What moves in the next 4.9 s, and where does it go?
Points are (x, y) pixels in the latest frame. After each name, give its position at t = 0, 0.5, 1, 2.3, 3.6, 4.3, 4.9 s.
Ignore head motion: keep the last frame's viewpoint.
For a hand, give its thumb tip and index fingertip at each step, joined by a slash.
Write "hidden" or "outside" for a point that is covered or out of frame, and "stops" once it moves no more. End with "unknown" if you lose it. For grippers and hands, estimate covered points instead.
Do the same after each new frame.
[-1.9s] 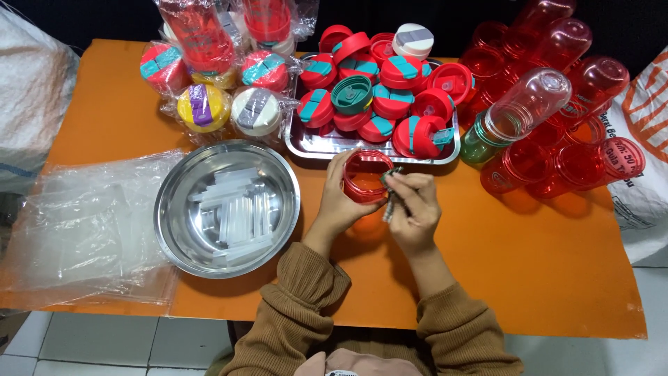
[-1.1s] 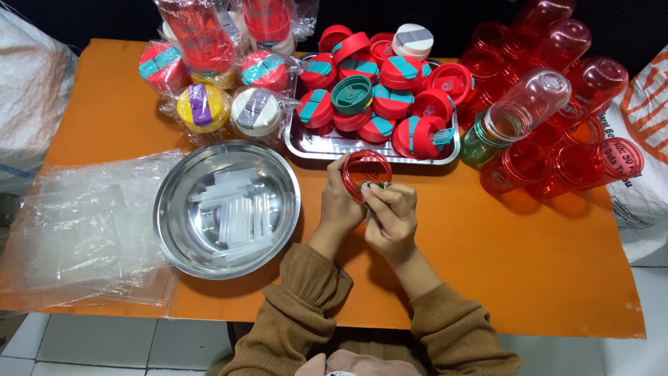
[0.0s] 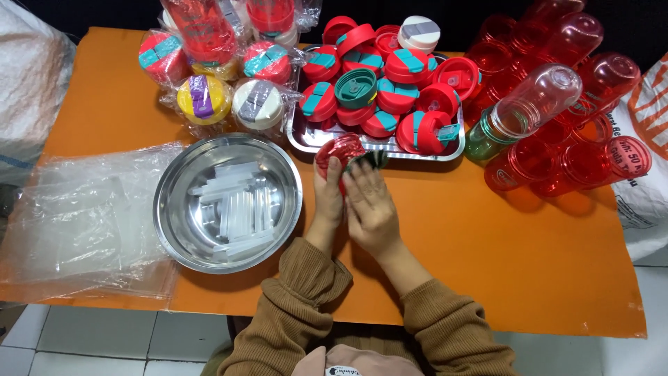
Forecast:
green and white patterned cloth: (369, 162) (367, 168) (366, 182) (362, 179) (364, 189) (374, 203) (369, 181)
left hand: (336, 158)/(332, 142) (340, 165)/(325, 138) (333, 160)/(340, 139) (351, 168)/(332, 142) (346, 162)/(345, 140) (319, 160)/(340, 143) (323, 170)/(336, 163)
right hand: (347, 195)/(342, 176) (346, 202)/(346, 180) (362, 201)/(366, 172) (353, 200)/(359, 173) (359, 199)/(375, 168) (381, 175)/(361, 178) (360, 197)/(371, 172)

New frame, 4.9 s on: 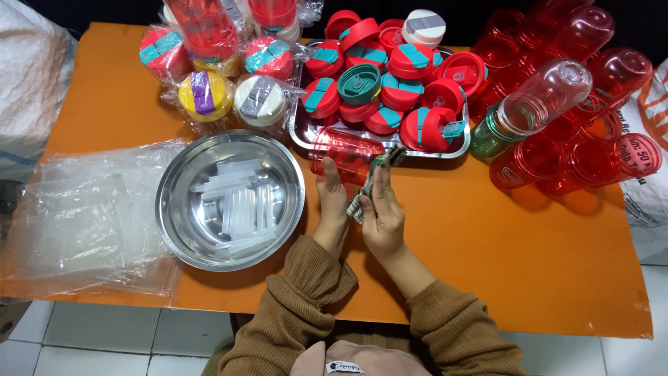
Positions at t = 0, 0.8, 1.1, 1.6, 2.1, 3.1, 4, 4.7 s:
red translucent plastic tumbler: (348, 159) (359, 159) (370, 168) (370, 166) (370, 167) (379, 174) stops
green and white patterned cloth: (373, 180) (382, 170) (403, 181) (397, 198) (411, 188) (420, 217) stops
left hand: (327, 168)/(339, 161) (351, 159)/(359, 155) (354, 161)/(363, 154) (376, 172)/(340, 144) (398, 189)/(348, 150) (264, 209)/(253, 199) (242, 202)/(240, 194) (372, 149)/(373, 143)
right hand: (363, 196)/(375, 170) (373, 189)/(377, 164) (415, 186)/(407, 155) (409, 167)/(385, 174) (424, 170)/(420, 159) (283, 218)/(271, 209) (255, 195)/(256, 168) (443, 161)/(435, 156)

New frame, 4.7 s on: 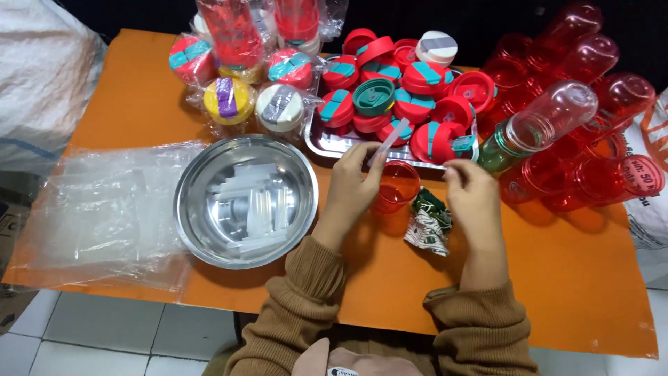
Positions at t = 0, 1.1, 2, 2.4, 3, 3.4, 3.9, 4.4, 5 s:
green and white patterned cloth: (429, 221) (432, 186) (407, 183) (404, 189) (422, 188) (438, 178) (435, 182) (423, 176) (410, 183)
translucent white plastic straw: (389, 142) (407, 176) (393, 172) (404, 177) (406, 193) (408, 190) (398, 177) (366, 161) (416, 183)
left hand: (386, 154)/(387, 148) (396, 191)/(408, 195) (376, 183)/(379, 203) (386, 181)/(379, 210) (401, 190)/(383, 213) (395, 187)/(381, 210) (399, 187)/(400, 184) (358, 161)/(377, 163) (401, 187)/(386, 212)
right hand: (452, 169)/(444, 164) (439, 186)/(448, 163) (432, 176)/(395, 193) (393, 190)/(395, 178) (431, 171)/(413, 171) (435, 174)/(442, 169) (433, 183)/(441, 177) (419, 177)/(427, 165) (414, 186)/(407, 180)

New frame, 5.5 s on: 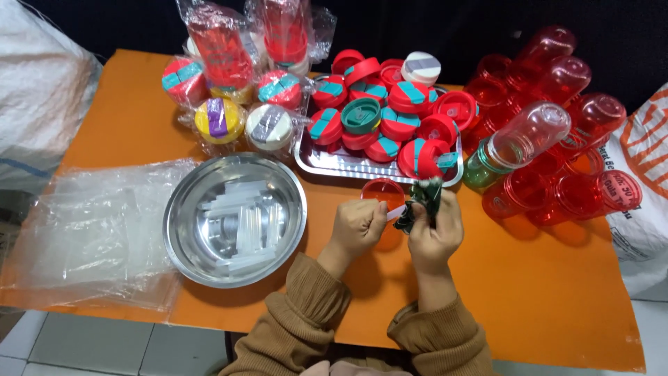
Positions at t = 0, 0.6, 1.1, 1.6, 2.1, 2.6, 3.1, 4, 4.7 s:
green and white patterned cloth: (422, 202) (400, 208) (427, 202) (410, 208) (421, 197) (407, 204) (429, 204) (426, 195) (399, 206)
translucent white plastic straw: (396, 213) (404, 204) (399, 213) (375, 194) (388, 182) (419, 198) (414, 200) (375, 182) (407, 203)
left hand: (383, 201)/(367, 230) (383, 201)/(368, 232) (384, 203)/(370, 233) (390, 201)/(393, 193) (389, 196)/(392, 181) (397, 209)/(397, 209) (397, 203)/(400, 203) (378, 193)/(390, 192) (380, 204)/(383, 224)
right hand: (417, 195)/(419, 192) (392, 207)/(394, 205) (420, 197)/(422, 195) (400, 202)/(405, 199) (437, 199)/(421, 183) (411, 204)/(405, 199) (445, 184)/(434, 185) (439, 195)/(432, 177) (394, 213)/(397, 203)

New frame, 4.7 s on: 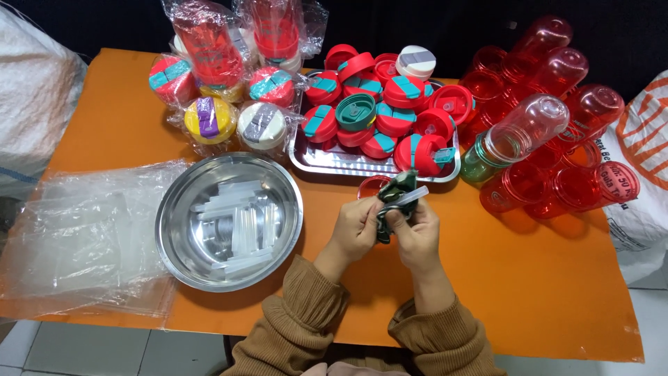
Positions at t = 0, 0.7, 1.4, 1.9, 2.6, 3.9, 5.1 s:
green and white patterned cloth: (396, 203) (436, 201) (414, 205) (404, 209) (394, 209) (400, 206) (420, 195)
translucent white plastic straw: (404, 200) (400, 202) (384, 204) (372, 205) (401, 195) (410, 199) (370, 184)
left hand: (376, 202)/(380, 221) (377, 202)/(370, 232) (386, 210)/(371, 235) (365, 194)/(370, 218) (386, 205)/(382, 202) (391, 205)/(390, 213) (372, 190)/(380, 178)
right hand: (391, 210)/(394, 200) (452, 187)/(451, 182) (423, 189)/(417, 192) (405, 202)/(404, 205) (392, 207)/(394, 199) (393, 207)/(399, 200) (427, 196)/(422, 190)

